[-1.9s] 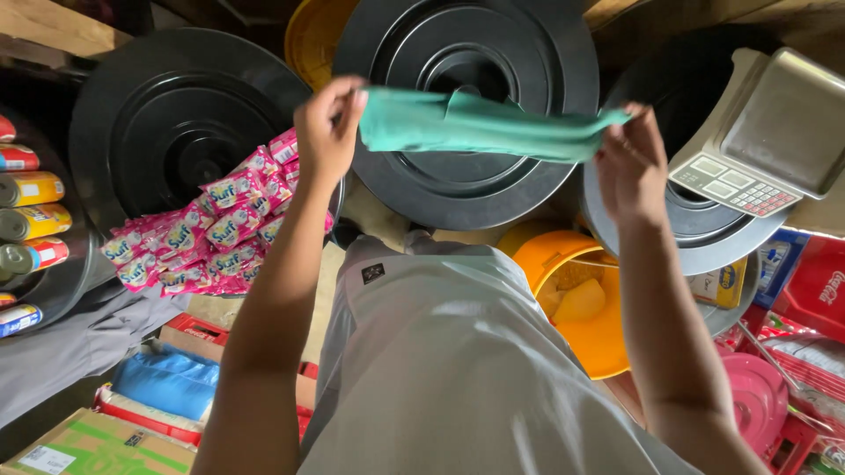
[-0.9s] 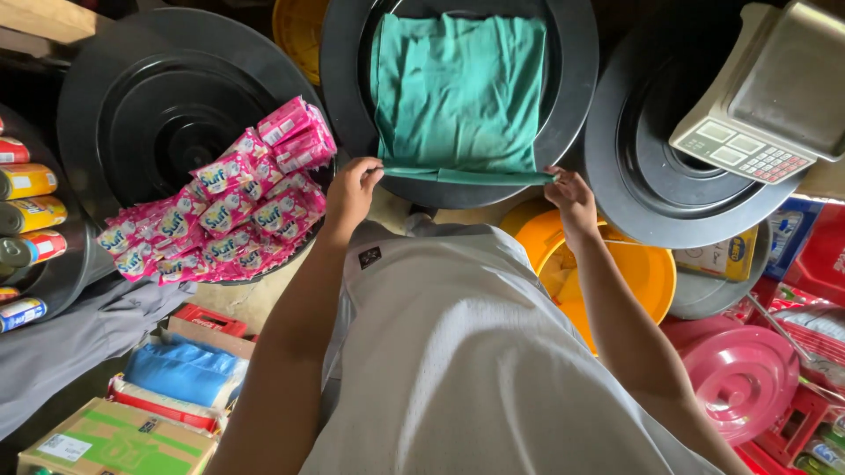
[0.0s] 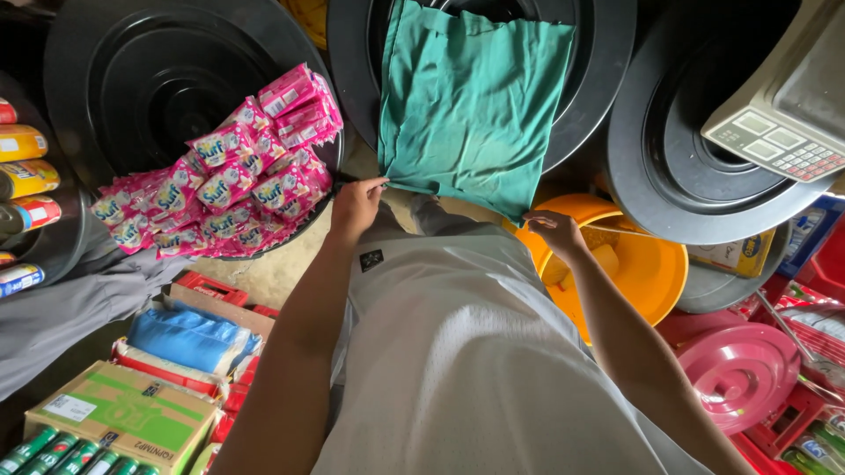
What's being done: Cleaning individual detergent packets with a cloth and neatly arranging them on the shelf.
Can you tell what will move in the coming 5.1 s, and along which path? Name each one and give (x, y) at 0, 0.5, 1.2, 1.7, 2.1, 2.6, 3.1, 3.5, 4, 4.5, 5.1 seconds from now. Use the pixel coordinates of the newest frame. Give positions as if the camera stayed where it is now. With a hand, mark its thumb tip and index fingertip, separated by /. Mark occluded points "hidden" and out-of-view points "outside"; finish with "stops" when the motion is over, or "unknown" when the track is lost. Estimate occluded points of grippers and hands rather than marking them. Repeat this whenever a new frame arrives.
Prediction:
green cloth: (469, 112) (473, 103) (472, 100) (479, 98) (481, 89) (483, 88) (479, 58) (481, 73) (473, 88) (474, 60) (482, 36)
left hand: (382, 189)/(387, 181) (413, 136)/(400, 124) (389, 72)/(385, 69) (407, 89)/(384, 83) (413, 37)/(391, 6) (390, 2)/(386, 10) unknown
right hand: (531, 226)/(526, 217) (551, 137)/(556, 127) (566, 75)/(576, 74) (573, 64)/(580, 63) (570, 33)/(587, 26) (596, 9)/(598, 16) outside (599, 85)/(583, 92) (570, 97)/(565, 81) outside outside

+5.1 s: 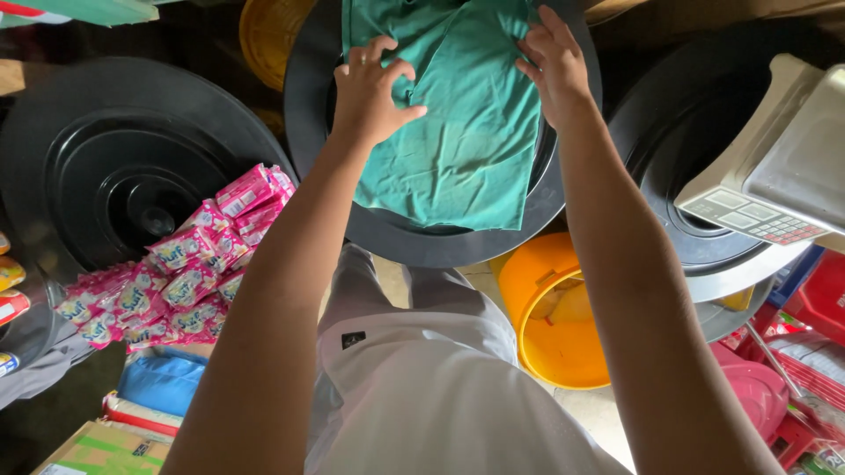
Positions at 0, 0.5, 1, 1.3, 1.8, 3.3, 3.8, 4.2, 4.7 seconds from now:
green cloth: (449, 112) (438, 112) (444, 109) (443, 112) (445, 153) (441, 190) (444, 190) (441, 192) (446, 187)
left hand: (415, 100)/(404, 80) (367, 16)/(365, 12) (370, 24)/(338, 1) (360, 16)/(347, 6) (352, 130)/(353, 114) (347, 234)/(356, 223) (360, 214)/(370, 190) (409, 171)/(391, 133) (378, 154)/(370, 133)
right hand: (532, 39)/(546, 8) (529, 39)/(541, 14) (527, 40)/(542, 13) (561, 40)/(560, 18) (559, 145)/(554, 145) (526, 249)/(529, 234) (528, 208)/(542, 194) (482, 167)/(502, 131) (522, 158)/(531, 139)

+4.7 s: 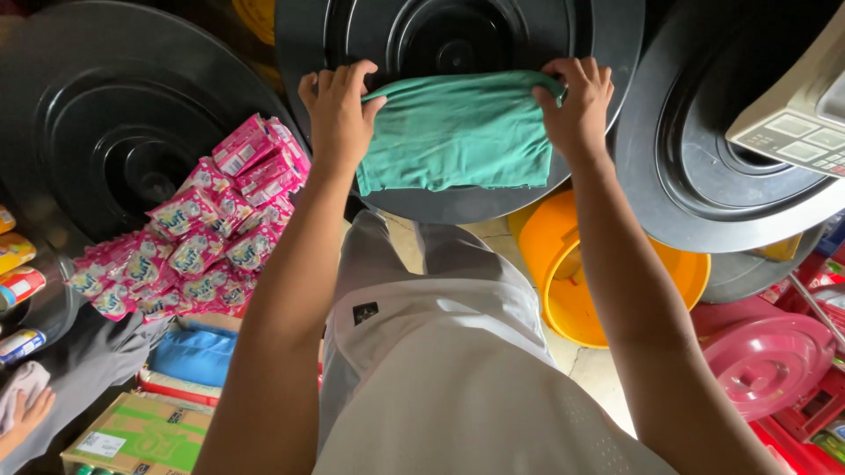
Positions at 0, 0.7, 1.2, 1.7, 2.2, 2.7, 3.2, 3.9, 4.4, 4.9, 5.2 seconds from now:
green cloth: (457, 131) (469, 27) (460, 61) outside (451, 68) (450, 84) (451, 84) (455, 91) (478, 99) (448, 101) (433, 98)
left hand: (377, 97)/(367, 71) (320, 75)/(320, 69) (346, 125)/(350, 110) outside (340, 135)/(349, 116) (368, 161)/(374, 129) (394, 156)/(394, 123) (458, 193)/(474, 151) (464, 198)/(486, 158) (398, 152)/(397, 113) (375, 129)/(392, 116)
right hand: (542, 90)/(553, 65) (617, 67)/(625, 61) (571, 121)/(570, 111) outside (549, 133)/(551, 115) (551, 130)/(565, 125) (540, 123)/(556, 119) (546, 95)/(563, 98) (583, 92)/(570, 90) (486, 94)/(505, 58) (394, 110)/(410, 71)

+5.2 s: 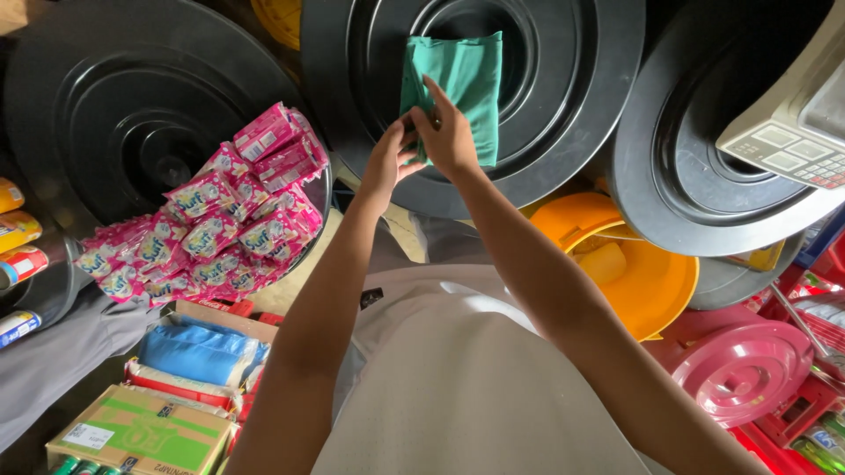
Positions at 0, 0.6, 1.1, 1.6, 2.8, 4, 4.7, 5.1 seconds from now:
green cloth: (456, 98) (448, 105) (448, 156) (483, 68) (444, 178) (474, 195) (499, 239) (422, 310)
left hand: (398, 124)/(413, 114) (414, 143)/(389, 124) (414, 173)/(414, 181) (422, 90)/(422, 97) (399, 209)/(386, 183) (442, 206)/(439, 186) (419, 268)/(470, 218) (294, 270)/(482, 234)
right hand: (419, 107)/(435, 71) (483, 125)/(508, 104) (496, 177)/(501, 168) (542, 110)/(573, 56) (492, 211)/(501, 198) (515, 204)/(518, 188) (580, 214)/(584, 176) (573, 297)/(609, 262)

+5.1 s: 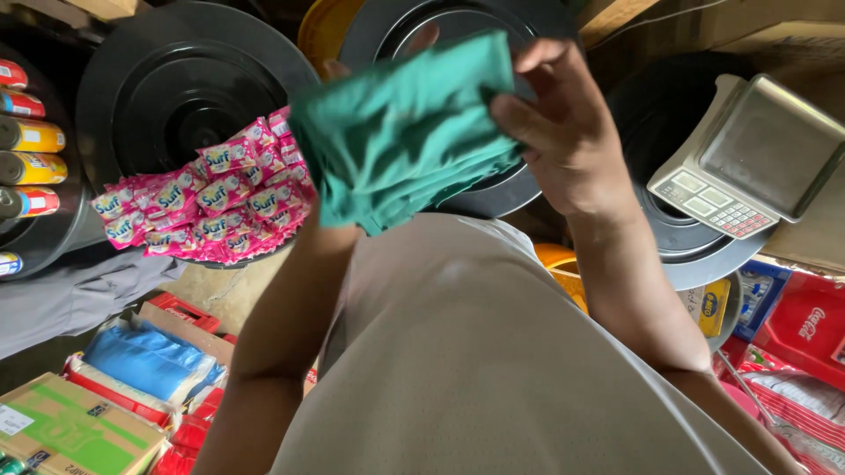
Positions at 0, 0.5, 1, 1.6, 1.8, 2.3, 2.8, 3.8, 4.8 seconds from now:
green cloth: (407, 129) (429, 142) (423, 144) (390, 99) (381, 93) (388, 91) (501, 104) (373, 257) (234, 186)
left hand: (332, 73)/(451, 77) (374, 83)/(477, 73) (374, 77)/(475, 76) (316, 28)/(420, 7) (301, 22)/(406, 1) (328, 16)/outside (564, 125)/(527, 44) (327, 244)/(319, 221) (160, 169)/(196, 133)
right hand: (502, 109)/(521, 75) (481, 119)/(493, 100) (486, 109)/(500, 91) (415, 115)/(424, 123) (415, 106)/(419, 116) (469, 78)/(473, 26) (560, 114)/(520, 55) (394, 209)/(344, 230) (273, 175)/(256, 164)

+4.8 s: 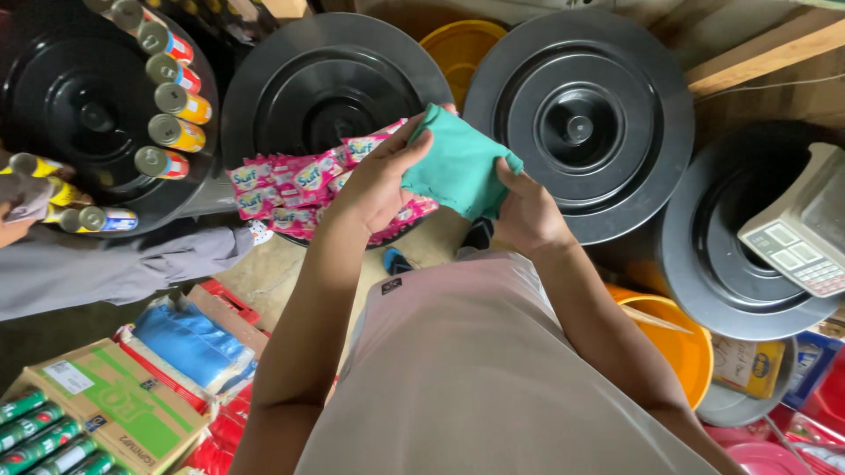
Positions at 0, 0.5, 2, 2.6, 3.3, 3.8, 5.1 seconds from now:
green cloth: (459, 164) (524, 113) (459, 115) (525, 113) (521, 165) (512, 182) (451, 144)
pink Surf detergent packet: (366, 148) (366, 148) (366, 148) (366, 148) (366, 148) (372, 148) (464, 81)
left hand: (429, 135)/(445, 113) (510, 86)/(523, 72) (456, 105)/(464, 104) (533, 156)/(514, 91) (380, 154)/(372, 128) (382, 164)/(374, 136) (395, 68)/(476, 65)
right hand: (502, 158)/(475, 148) (558, 104)/(526, 91) (497, 109)/(474, 93) (525, 114)/(503, 114) (534, 154)/(520, 148) (517, 170)/(501, 174) (447, 142)/(443, 107)

